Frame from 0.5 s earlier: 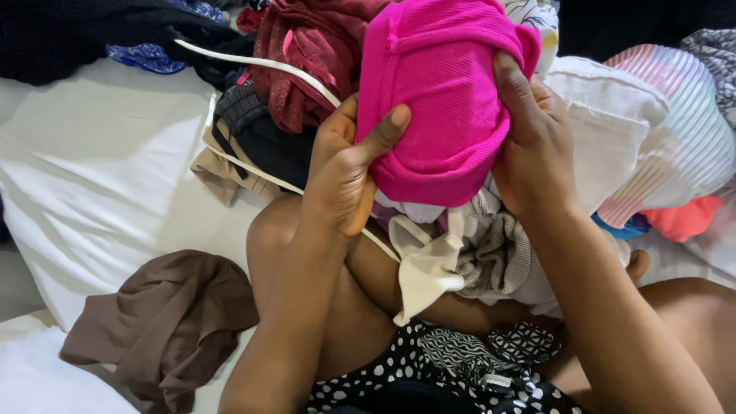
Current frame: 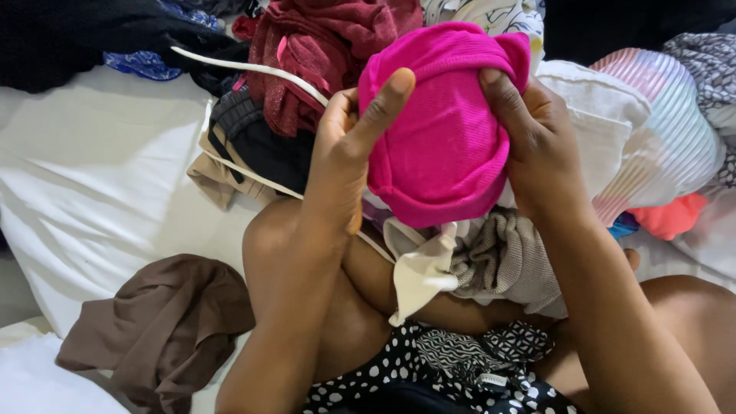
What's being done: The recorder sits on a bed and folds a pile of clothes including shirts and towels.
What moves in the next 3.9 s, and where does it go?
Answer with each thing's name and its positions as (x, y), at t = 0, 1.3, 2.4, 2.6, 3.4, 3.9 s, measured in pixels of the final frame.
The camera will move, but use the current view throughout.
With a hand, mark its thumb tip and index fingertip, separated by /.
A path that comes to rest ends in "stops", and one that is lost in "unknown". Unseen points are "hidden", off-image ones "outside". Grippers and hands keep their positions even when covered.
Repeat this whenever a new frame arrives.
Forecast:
bright pink folded garment: (440, 124) (485, 121) (479, 116) (479, 116) (453, 115) (449, 118)
left hand: (395, 91)/(387, 87) (458, 78)/(411, 61) (446, 92)/(404, 29) (473, 171)/(444, 18) (480, 187)/(440, 39) (474, 179)/(437, 37)
right hand: (500, 74)/(467, 78) (540, 68)/(515, 67) (547, 68)/(567, 16) (513, 93)/(528, 12) (448, 112)/(461, 38) (447, 109)/(458, 38)

